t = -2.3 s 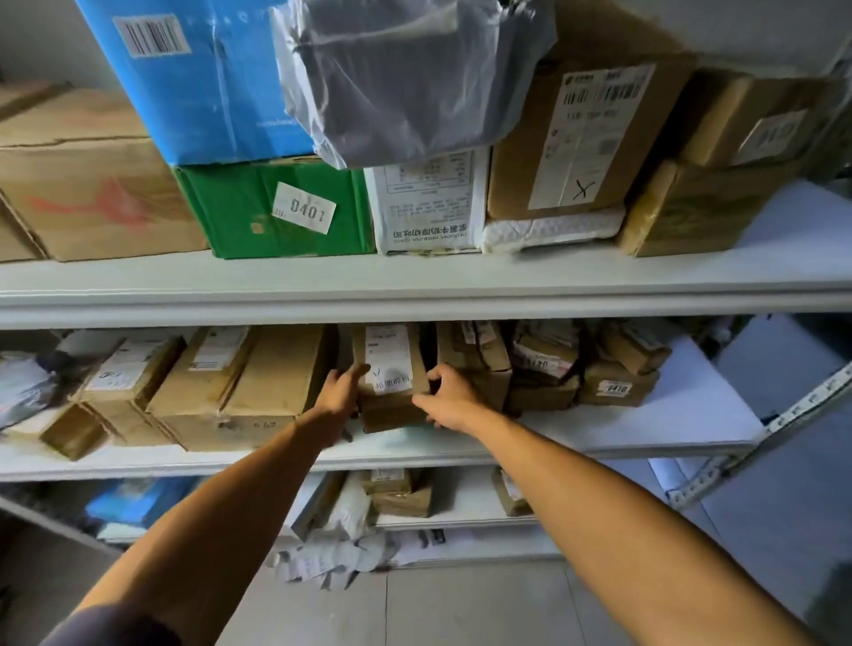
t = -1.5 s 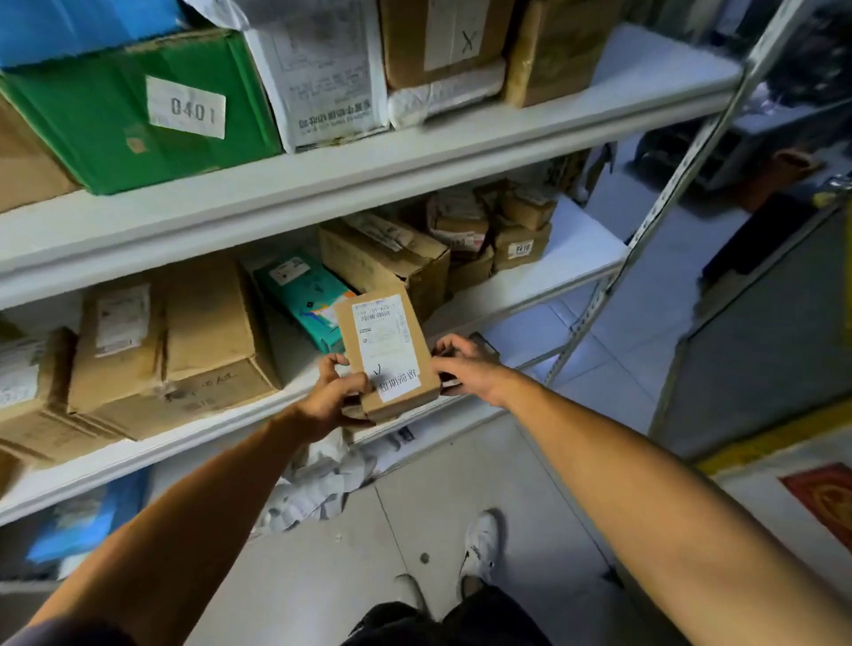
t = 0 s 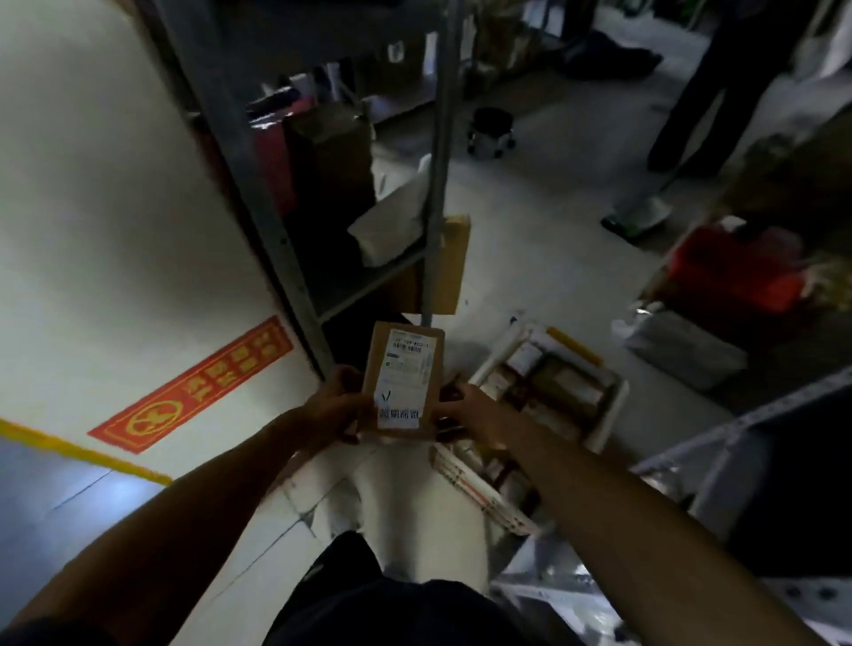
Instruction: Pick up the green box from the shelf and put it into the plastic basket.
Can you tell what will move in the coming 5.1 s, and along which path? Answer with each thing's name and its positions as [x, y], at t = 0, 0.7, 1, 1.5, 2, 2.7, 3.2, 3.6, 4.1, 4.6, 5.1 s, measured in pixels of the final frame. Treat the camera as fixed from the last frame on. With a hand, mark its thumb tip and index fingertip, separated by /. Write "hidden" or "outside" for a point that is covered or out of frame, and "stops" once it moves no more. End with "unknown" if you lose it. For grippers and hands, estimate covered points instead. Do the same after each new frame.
brown box with white check-marked label: [403, 378] [546, 341] [529, 403] [485, 424] [487, 429] [478, 428] [477, 435] [477, 435] [477, 435] hidden hidden
left hand: [379, 404]/[364, 377] [523, 344]/[526, 330] [514, 416]/[513, 397] [473, 432]/[473, 420] [476, 430]/[478, 417] [467, 439]/[479, 427] [457, 441]/[472, 438] [511, 340]/[513, 341] [406, 301]/[407, 298] [25, 563]/[31, 526] outside
right hand: [423, 410]/[428, 399] [540, 370]/[553, 368] [527, 412]/[542, 430] [484, 444]/[501, 437] [487, 456]/[499, 449] [471, 454]/[488, 446] [476, 454]/[484, 449] [545, 375]/[550, 364] [450, 307]/[441, 293] [141, 467]/[97, 458] outside

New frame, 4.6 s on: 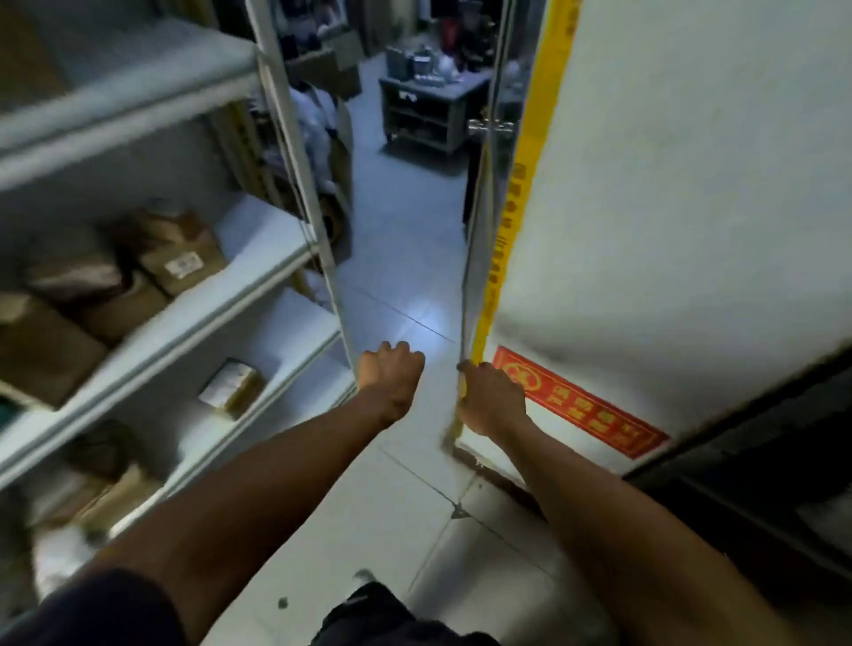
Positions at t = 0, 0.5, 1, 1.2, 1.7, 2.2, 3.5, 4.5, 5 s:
teal green box: hidden outside outside outside outside [37, 487] [552, 473] outside outside
left hand: [392, 376]/[410, 361] [93, 412]/[110, 392] outside outside outside [13, 577]/outside [540, 454]/[530, 405] outside outside
right hand: [467, 400]/[459, 365] [180, 375]/[165, 355] outside outside outside [59, 535]/[65, 500] [560, 540]/[576, 538] outside outside

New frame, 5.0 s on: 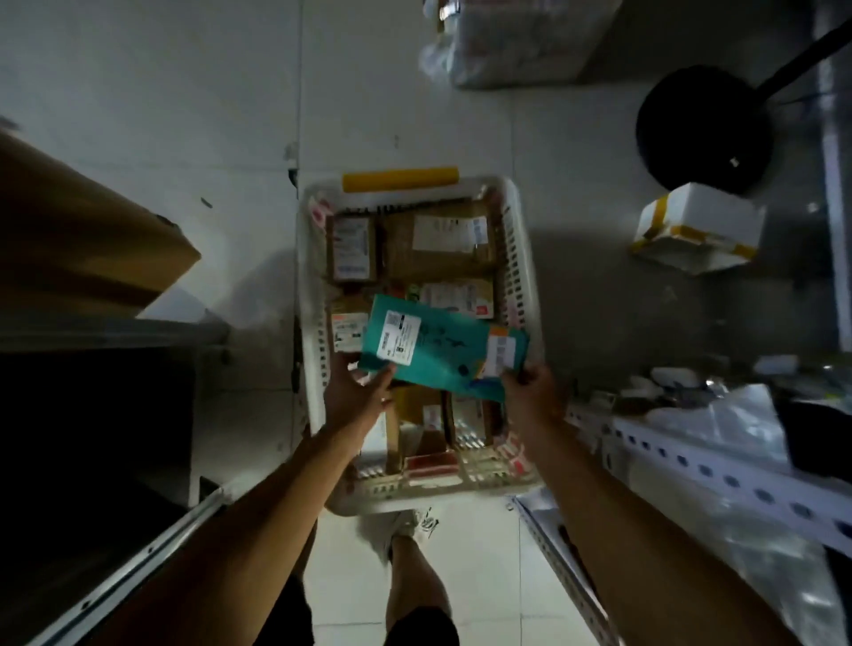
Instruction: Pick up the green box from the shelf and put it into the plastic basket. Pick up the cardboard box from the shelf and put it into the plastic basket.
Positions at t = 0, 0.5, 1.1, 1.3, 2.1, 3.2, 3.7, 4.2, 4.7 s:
teal green box: [443, 349] [441, 316] [436, 310] stops
left hand: [395, 370]/[372, 359] [402, 347]/[395, 341] [398, 339]/[406, 319] [363, 333]/[379, 307] outside unknown
right hand: [498, 370]/[505, 374] [464, 332]/[486, 311] [447, 332]/[464, 312] [436, 335]/[446, 312] outside unknown

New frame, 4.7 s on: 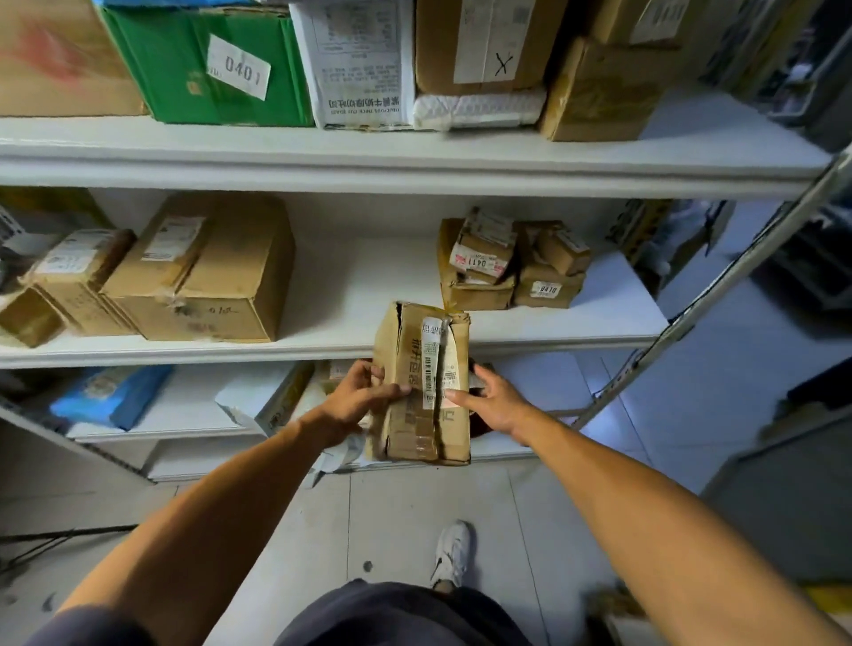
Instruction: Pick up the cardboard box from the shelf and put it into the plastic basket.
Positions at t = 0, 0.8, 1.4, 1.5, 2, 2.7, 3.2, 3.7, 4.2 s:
worn cardboard box with yellow tape: [423, 382] [600, 539] outside outside outside hidden hidden outside outside
left hand: [405, 396]/[384, 379] [575, 546]/[561, 496] outside outside outside unknown
right hand: [443, 394]/[464, 362] [632, 566]/[610, 552] outside outside outside unknown

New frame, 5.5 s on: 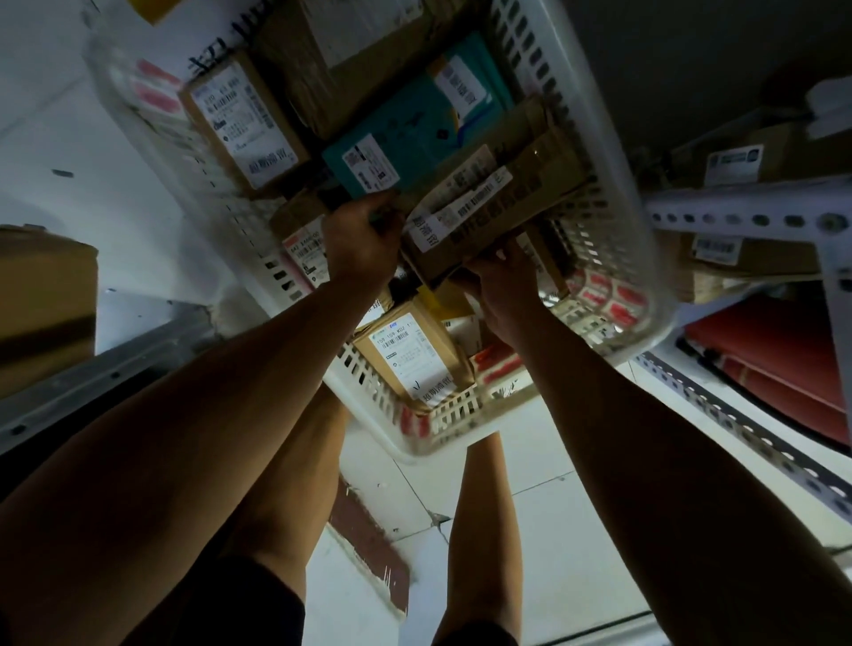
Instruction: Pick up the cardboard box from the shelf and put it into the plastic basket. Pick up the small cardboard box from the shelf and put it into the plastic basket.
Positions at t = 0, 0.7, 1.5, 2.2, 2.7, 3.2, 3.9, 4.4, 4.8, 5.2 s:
worn cardboard box with yellow tape: [486, 190] [488, 200] [477, 221] stops
left hand: [399, 207]/[396, 194] [396, 216]/[399, 204] [385, 250]/[389, 211] unknown
right hand: [457, 263]/[476, 228] [458, 269]/[471, 235] [520, 266]/[518, 229] unknown

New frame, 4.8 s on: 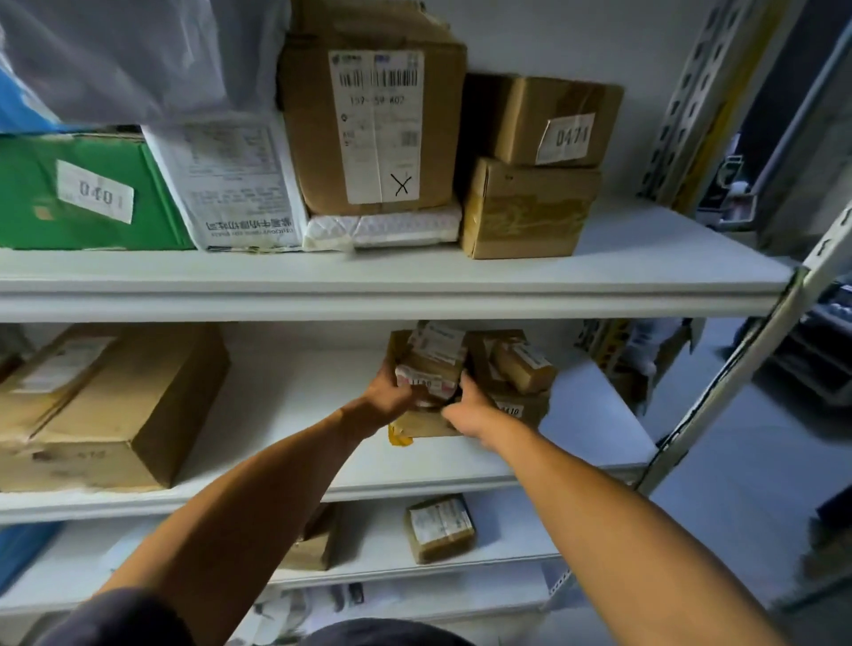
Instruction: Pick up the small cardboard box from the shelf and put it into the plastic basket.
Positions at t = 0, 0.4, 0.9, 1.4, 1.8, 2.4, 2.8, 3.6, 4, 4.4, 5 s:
small cardboard box with red-and-white labels: [431, 361] [432, 370] [425, 421] [429, 529] [519, 565] outside hidden hidden hidden hidden hidden
left hand: [434, 392]/[416, 354] [421, 362]/[405, 369] [382, 403]/[374, 407] [409, 472]/[409, 463] [486, 552]/[479, 535] outside unknown
right hand: [442, 416]/[458, 363] [450, 420]/[459, 384] [469, 404]/[464, 417] [443, 525]/[433, 534] [520, 601]/[521, 585] outside unknown

